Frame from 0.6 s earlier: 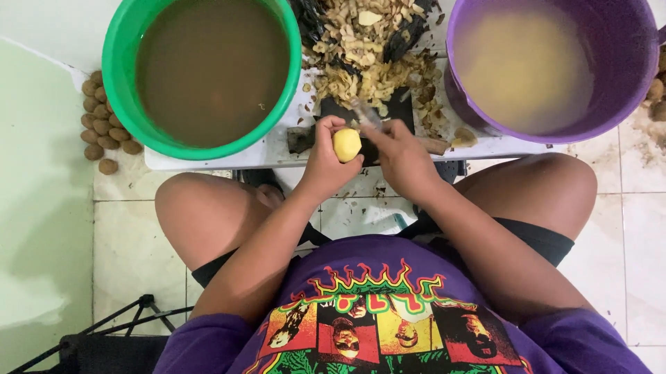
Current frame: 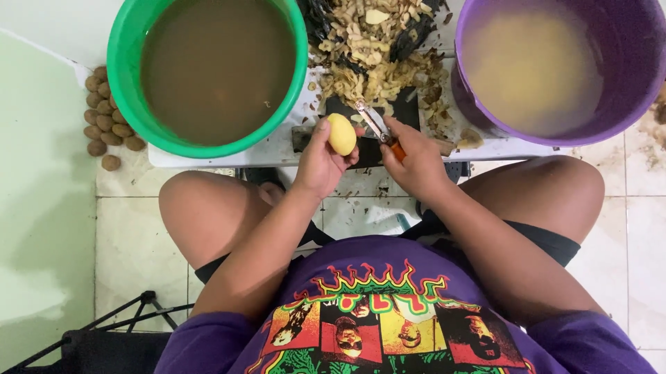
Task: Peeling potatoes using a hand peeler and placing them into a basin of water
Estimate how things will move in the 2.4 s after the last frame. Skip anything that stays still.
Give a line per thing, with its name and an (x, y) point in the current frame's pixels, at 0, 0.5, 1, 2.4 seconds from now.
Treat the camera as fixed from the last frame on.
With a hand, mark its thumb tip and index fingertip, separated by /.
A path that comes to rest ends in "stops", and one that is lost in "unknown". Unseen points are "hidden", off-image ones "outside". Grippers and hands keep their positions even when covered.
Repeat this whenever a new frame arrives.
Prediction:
peeled yellow potato: (341, 135) (360, 140) (349, 138) (350, 138)
metal hand peeler with orange handle: (381, 131) (382, 128) (368, 147) (380, 132)
left hand: (325, 123)/(340, 120) (366, 163)/(355, 121) (368, 161)/(351, 120) (365, 155)/(354, 116)
right hand: (384, 148)/(386, 117) (384, 150)/(390, 117) (377, 159)/(371, 140) (385, 149)/(388, 121)

